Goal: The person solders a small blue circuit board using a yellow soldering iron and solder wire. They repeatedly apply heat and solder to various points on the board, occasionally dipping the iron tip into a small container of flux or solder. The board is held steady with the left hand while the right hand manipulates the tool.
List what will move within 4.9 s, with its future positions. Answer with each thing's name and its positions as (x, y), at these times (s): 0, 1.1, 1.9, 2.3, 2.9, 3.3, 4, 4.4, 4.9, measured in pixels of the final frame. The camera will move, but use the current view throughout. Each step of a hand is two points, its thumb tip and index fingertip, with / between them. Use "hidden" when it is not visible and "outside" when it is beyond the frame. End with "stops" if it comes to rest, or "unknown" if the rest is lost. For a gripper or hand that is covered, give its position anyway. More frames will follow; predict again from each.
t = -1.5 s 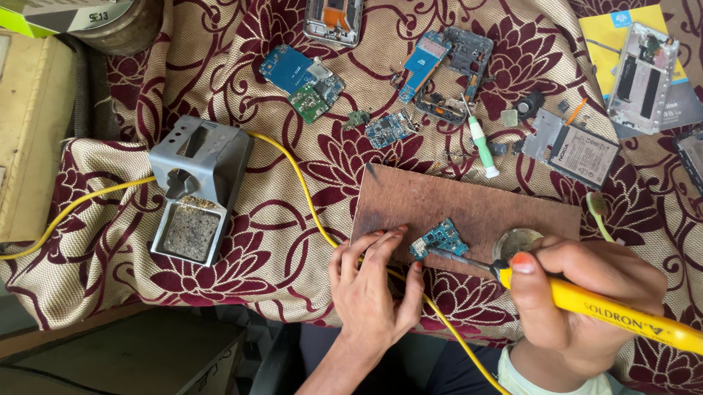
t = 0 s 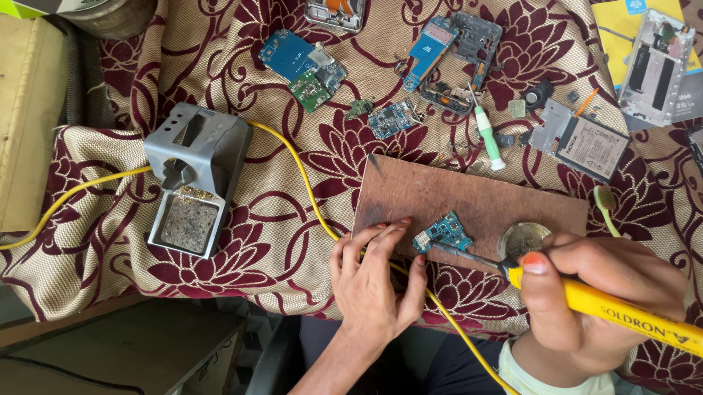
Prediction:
yellow soldering iron: (580, 296) (596, 269) (587, 292) (581, 291) (583, 308) (571, 303) (574, 298) (575, 293) (580, 293)
right hand: (535, 255)/(549, 261) (560, 225)/(556, 239) (548, 248)/(554, 262) (538, 250)/(552, 265) (543, 263)/(550, 269) (527, 256)/(541, 272) (531, 253)/(547, 262) (537, 246)/(547, 263) (537, 252)/(545, 261)

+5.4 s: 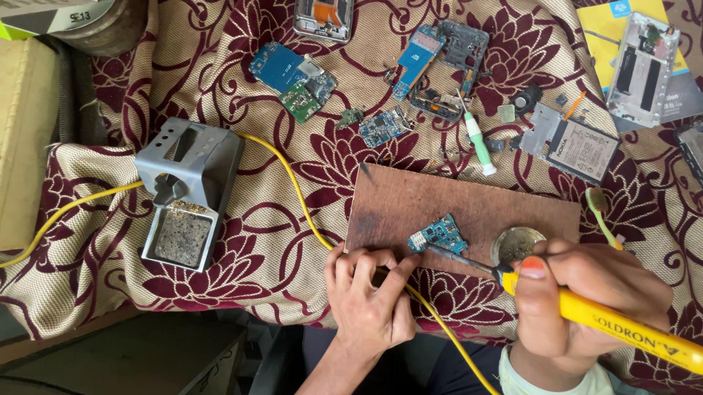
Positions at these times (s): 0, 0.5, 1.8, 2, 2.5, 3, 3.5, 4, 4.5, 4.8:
yellow soldering iron: (572, 306) (568, 307) (570, 316) (564, 310) (573, 298) (566, 284) (599, 305) outside outside (683, 264)
left hand: (402, 291)/(414, 256) (401, 291)/(415, 258) (428, 274)/(405, 272) (432, 285)/(408, 269) (444, 319)/(403, 288) (432, 302)/(408, 290) (430, 298)/(413, 279) (419, 296)/(414, 277) (417, 291)/(414, 281) (423, 295)/(416, 282)
right hand: (528, 261)/(539, 276) (524, 260)/(536, 273) (528, 273)/(531, 269) (524, 271)/(529, 266) (538, 259)/(552, 252) (526, 240)/(541, 263) (574, 258)/(578, 269) (676, 242)/(691, 276) (670, 221)/(697, 262) (636, 221)/(678, 263)

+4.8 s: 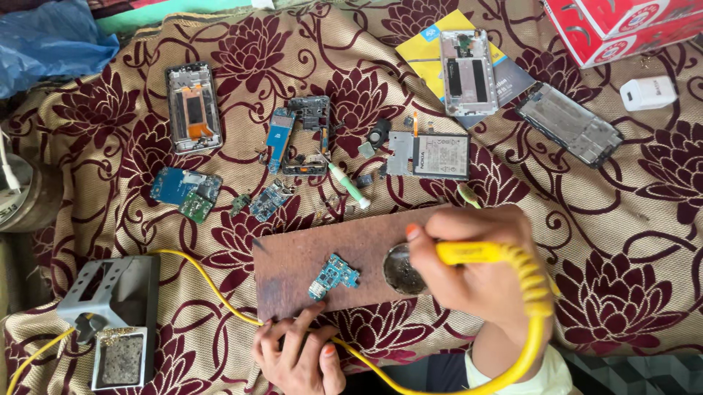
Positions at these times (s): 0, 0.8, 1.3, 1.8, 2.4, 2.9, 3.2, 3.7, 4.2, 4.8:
yellow soldering iron: (456, 253) (520, 281) (485, 344) (526, 364) (544, 368) (504, 353) (515, 358) (505, 360) (466, 351) (440, 367)
small blue L-shaped circuit board: (334, 275) (334, 275) (334, 275) (339, 285) (338, 290) (337, 284) (334, 285) (338, 282) (344, 286) (343, 286)
left hand: (328, 342)/(331, 331) (327, 339)/(328, 332) (331, 313)/(277, 294) (322, 315)/(276, 300) (329, 320)/(275, 308) (335, 317)/(276, 308) (335, 318)/(280, 305) (335, 316)/(291, 303) (322, 308)/(276, 292) (322, 311)/(281, 306)
right hand: (413, 230)/(454, 254) (484, 250)/(497, 266) (468, 353)/(463, 313) (531, 373)/(512, 336) (547, 369)/(528, 333) (482, 339)/(478, 320) (506, 346)/(503, 326) (495, 357)/(489, 335) (441, 345)/(452, 315) (419, 370)/(427, 333)

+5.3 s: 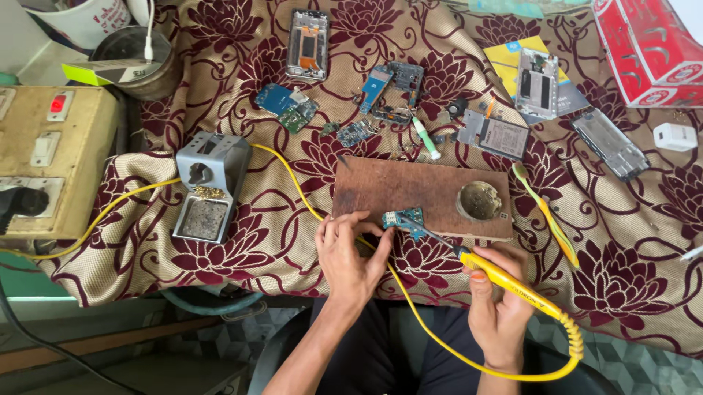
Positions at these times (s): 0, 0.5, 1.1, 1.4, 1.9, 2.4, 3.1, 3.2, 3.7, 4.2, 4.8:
yellow soldering iron: (492, 272) (488, 274) (478, 224) (456, 200) (455, 238) (463, 268) (490, 253) (541, 243) (587, 194) (575, 188) (578, 192)
left hand: (388, 231)/(365, 217) (391, 232)/(363, 216) (389, 230)/(371, 222) (388, 233)/(371, 228) (386, 232)/(369, 228) (384, 233)/(369, 228) (389, 235)/(360, 210) (392, 232)/(358, 198) (386, 229)/(346, 187) (385, 233)/(352, 190) (384, 234)/(353, 195)
right hand: (476, 270)/(481, 251) (470, 273)/(476, 252) (460, 221)/(465, 211) (433, 203)/(435, 200) (429, 229)/(440, 223) (438, 253)/(449, 243) (470, 236)/(478, 228) (514, 230)/(525, 213) (562, 178)/(569, 182) (549, 177)/(554, 178) (556, 178)/(554, 186)

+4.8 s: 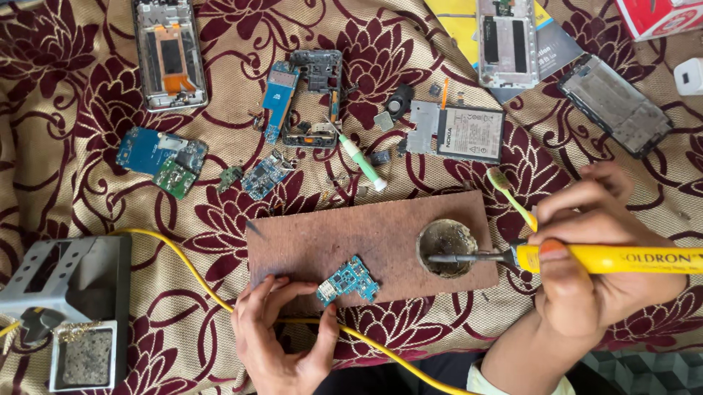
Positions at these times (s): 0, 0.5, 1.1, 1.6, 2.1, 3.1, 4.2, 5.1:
yellow soldering iron: (582, 259) (585, 250) (598, 237) (607, 243) (610, 250) (495, 336) (642, 281) (525, 339)
small blue L-shaped circuit board: (349, 280) (347, 279) (346, 284) (345, 284) (346, 286) (340, 291) (354, 293) (341, 290)
small round flux tin: (446, 248) (446, 248) (446, 248) (446, 248) (442, 229) (447, 236) stops
left hand: (329, 304)/(272, 277) (327, 305)/(274, 279) (328, 310)/(277, 279) (328, 311)/(277, 283) (327, 312)/(278, 284) (326, 319)/(279, 288) (336, 320)/(288, 294) (325, 319)/(282, 291)
right hand: (549, 241)/(544, 238) (554, 228)/(549, 227) (570, 230)/(559, 231) (578, 223)/(571, 237) (583, 226)/(578, 239) (479, 314)/(483, 290) (609, 257)/(598, 257) (529, 319)/(524, 305)

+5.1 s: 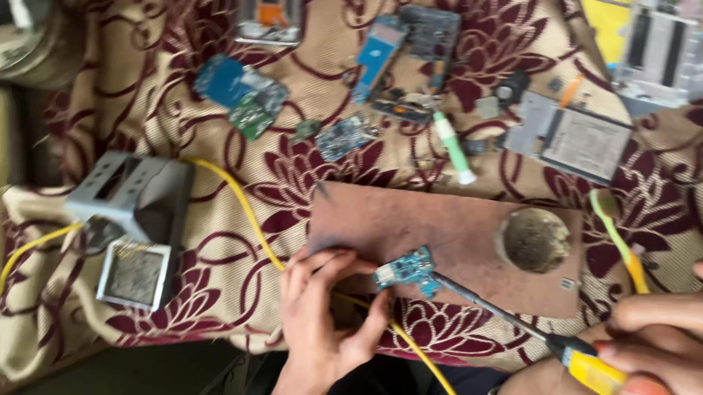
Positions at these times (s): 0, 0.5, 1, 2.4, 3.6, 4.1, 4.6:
yellow soldering iron: (604, 376) (551, 348) (556, 353) (596, 372) (585, 380) (597, 381) (589, 386)
small blue L-shaped circuit board: (409, 270) (402, 273) (402, 275) stops
left hand: (381, 293)/(350, 256) (379, 298)/(352, 258) (379, 301)/(352, 259) (381, 300)/(349, 261) (382, 300)/(352, 263) (384, 302)/(346, 258) (379, 308)/(345, 257)
right hand: (615, 358)/(612, 340) (565, 351)/(550, 323) (573, 355)/(556, 331) (628, 380)/(627, 353) (600, 386)/(604, 361) (591, 381)/(597, 357) (584, 385)/(591, 360)

